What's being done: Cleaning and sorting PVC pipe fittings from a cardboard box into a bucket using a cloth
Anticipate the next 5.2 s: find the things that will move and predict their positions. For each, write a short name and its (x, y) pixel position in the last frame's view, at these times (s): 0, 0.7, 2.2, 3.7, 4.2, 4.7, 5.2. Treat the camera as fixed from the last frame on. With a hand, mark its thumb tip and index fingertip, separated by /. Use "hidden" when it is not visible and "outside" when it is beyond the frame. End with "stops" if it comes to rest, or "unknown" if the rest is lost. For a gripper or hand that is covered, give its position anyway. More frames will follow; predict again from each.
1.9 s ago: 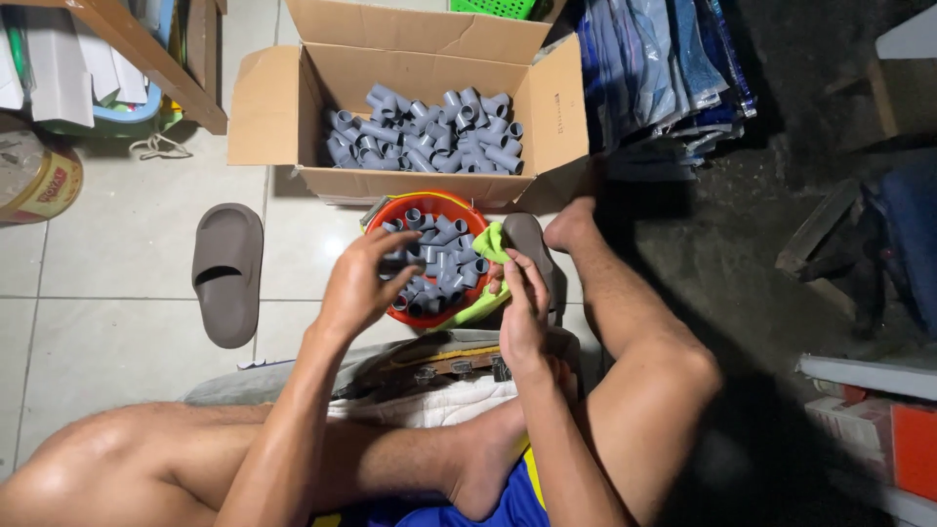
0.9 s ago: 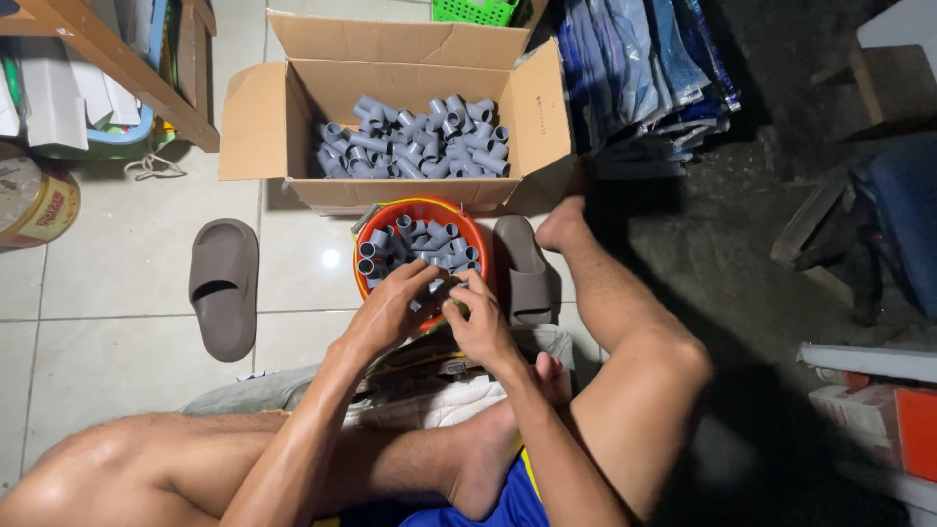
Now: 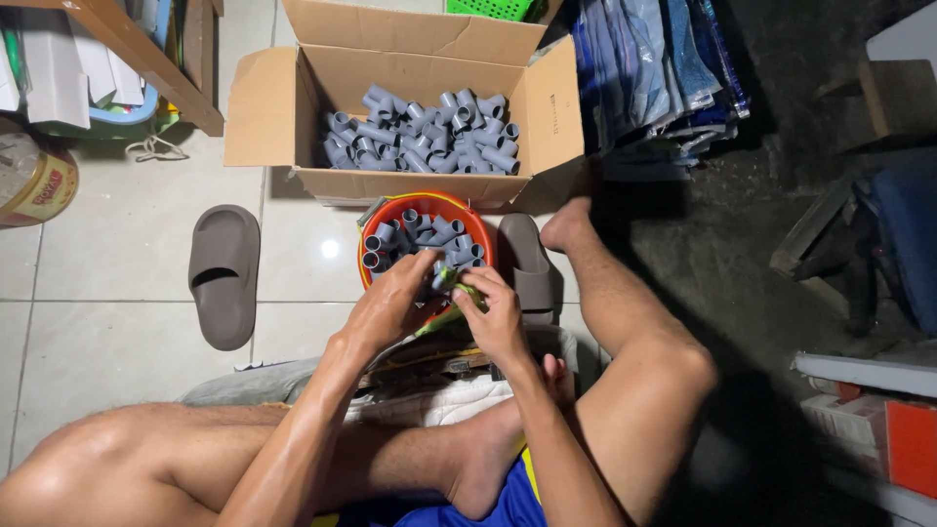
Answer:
lime green cloth: (458, 288) (455, 307) (453, 301) (479, 255) (453, 288) (453, 275) (447, 290)
gray PVC tee fitting: (439, 280) (436, 267) (439, 253) (423, 255) (432, 285) stops
left hand: (444, 308)/(446, 263) (445, 280)/(441, 248) (430, 259)/(429, 278) (424, 271)/(434, 231) (433, 295)/(444, 271) (443, 287)/(441, 270) (443, 291)/(444, 267)
right hand: (455, 291)/(453, 282) (452, 297)/(443, 281) (452, 281)/(444, 278) (486, 269)/(486, 250) (447, 301)/(446, 312) (459, 288)/(465, 266) (457, 290)/(451, 279)

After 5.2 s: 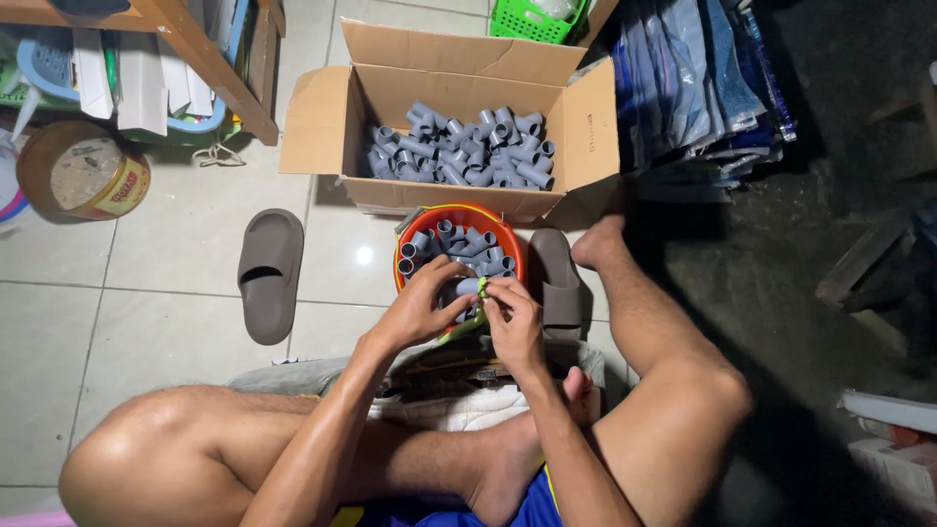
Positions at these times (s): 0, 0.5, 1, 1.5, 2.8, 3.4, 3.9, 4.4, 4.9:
lime green cloth: (477, 297) (477, 308) (514, 285) (550, 263) (474, 312) (512, 261) (503, 268) (477, 288) (478, 297)
gray PVC tee fitting: (464, 288) (462, 289) (450, 309) (425, 249) (467, 262) (441, 240) (475, 268) (477, 289) (479, 286)
left hand: (474, 297)/(476, 275) (464, 298)/(469, 274) (459, 302)/(458, 315) (409, 228)/(424, 242) (467, 276)/(464, 257) (460, 252)/(444, 231) (474, 280)/(481, 254) (477, 303)/(485, 276) (485, 293)/(460, 285)
right hand: (487, 298)/(481, 287) (465, 310)/(467, 289) (477, 324)/(455, 321) (557, 274)/(561, 257) (453, 320)/(446, 295) (518, 273)/(530, 244) (495, 280)/(526, 253) (491, 306)/(485, 268) (480, 310)/(487, 283)

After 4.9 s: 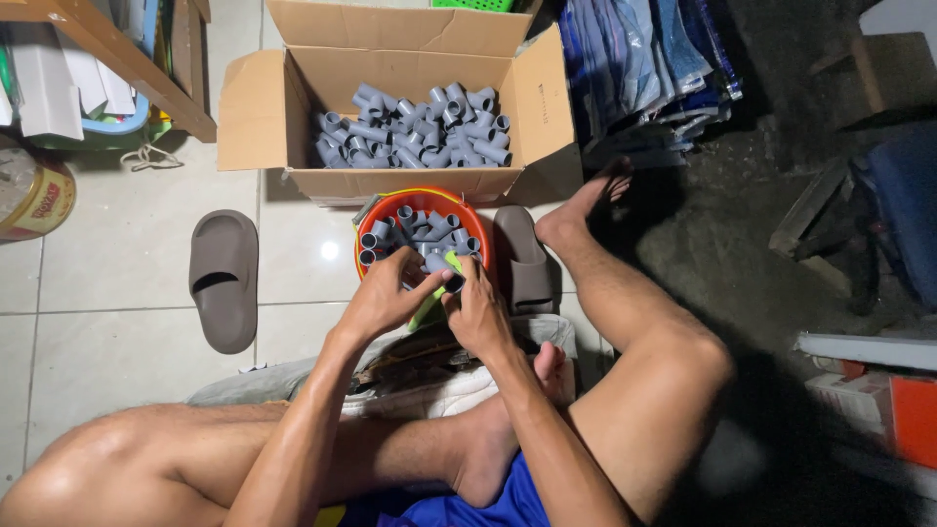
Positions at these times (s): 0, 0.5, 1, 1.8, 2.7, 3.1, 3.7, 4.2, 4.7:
lime green cloth: (444, 281) (433, 307) (426, 309) (431, 300) (426, 307) (440, 301) (463, 287) (601, 260) (533, 255)
gray PVC tee fitting: (442, 269) (437, 283) (443, 278) (442, 277) (445, 271) (435, 269) (372, 219) (372, 219) (379, 223)
left hand: (447, 276)/(422, 270) (418, 301)/(442, 258) (431, 286)/(445, 268) (442, 265)/(421, 263) (434, 274)/(437, 269) (435, 291)/(445, 231) (372, 234)/(361, 205) (374, 240)/(361, 199) (376, 245)/(375, 203)
right hand: (447, 293)/(451, 265) (451, 305)/(453, 304) (433, 294)/(444, 274) (442, 289)/(444, 270) (448, 291)/(446, 264) (448, 297)/(444, 270) (475, 292)/(471, 271) (645, 260)/(666, 235) (544, 254)/(553, 241)

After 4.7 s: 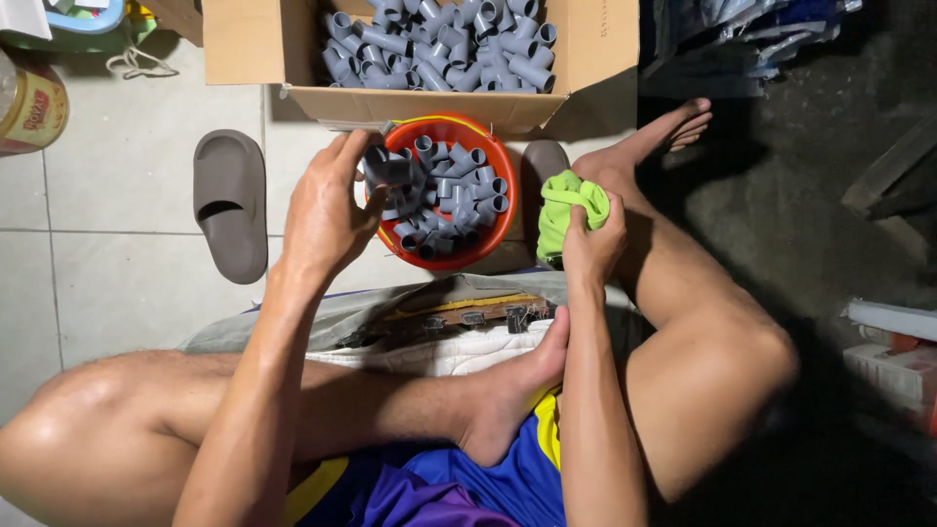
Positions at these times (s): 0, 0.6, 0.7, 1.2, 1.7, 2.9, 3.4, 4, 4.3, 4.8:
lime green cloth: (568, 209) (555, 210) (555, 212) (556, 210) (554, 209) (555, 209) (555, 210) (546, 205) stops
gray PVC tee fitting: (387, 170) (375, 219) (376, 222) (381, 226) (381, 225) (389, 228) stops
left hand: (385, 193)/(384, 142) (384, 229)/(359, 224) (386, 231)/(360, 229) (390, 239)/(367, 232) (399, 234)/(379, 221) (404, 245)/(375, 204) (379, 143)/(356, 137) (408, 69)/(390, 35) (409, 73)/(394, 32) unknown
right hand: (582, 210)/(594, 195) (565, 206)/(576, 193) (566, 206)/(576, 193) (564, 208)/(574, 194) (562, 207)/(572, 192) (562, 207)/(572, 194) (563, 206)/(574, 193) (557, 211)/(566, 198) (555, 211)/(565, 197) (550, 210)/(559, 195)

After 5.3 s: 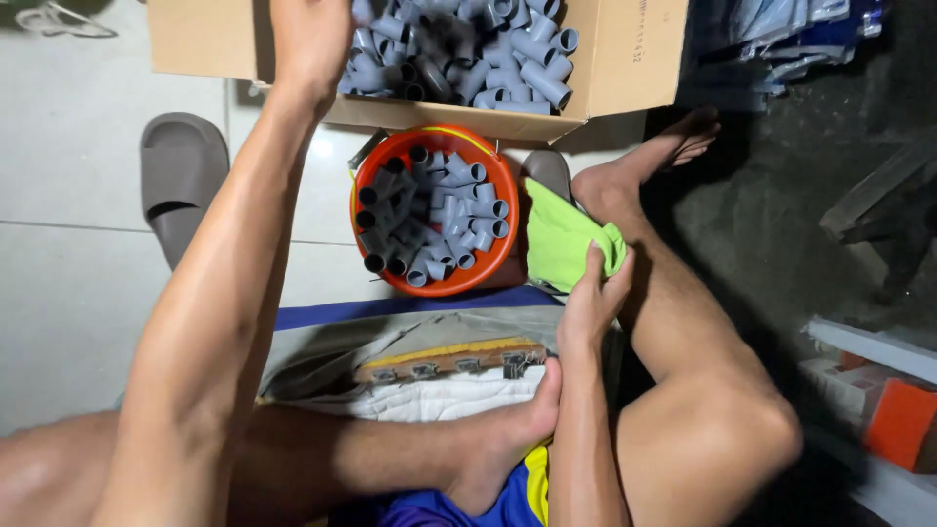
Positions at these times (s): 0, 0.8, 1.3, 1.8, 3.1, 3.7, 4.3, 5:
lime green cloth: (568, 242) (481, 321) (494, 374) (576, 350) (493, 316) (462, 365) (465, 363) (473, 324)
gray PVC tee fitting: hidden (438, 333) (429, 341) (448, 343) (460, 364) (432, 339) (433, 335) (447, 343)
right hand: (590, 247)/(605, 237) (460, 396)/(493, 349) (512, 383)/(541, 346) (579, 348)/(614, 331) (524, 415)/(489, 342) (548, 481)/(480, 349) (472, 414)/(488, 337) (436, 404)/(474, 328)

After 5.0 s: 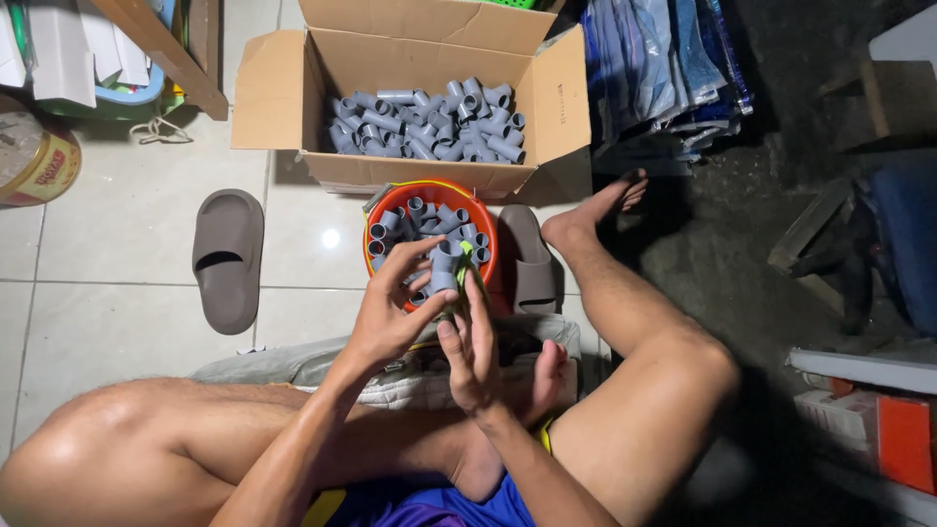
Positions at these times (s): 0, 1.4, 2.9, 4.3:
lime green cloth: (464, 263) (448, 287) (464, 264) (456, 252)
right hand: (441, 322)/(466, 274) (449, 309)/(451, 264) (462, 313)/(489, 250) (502, 320)/(495, 255)

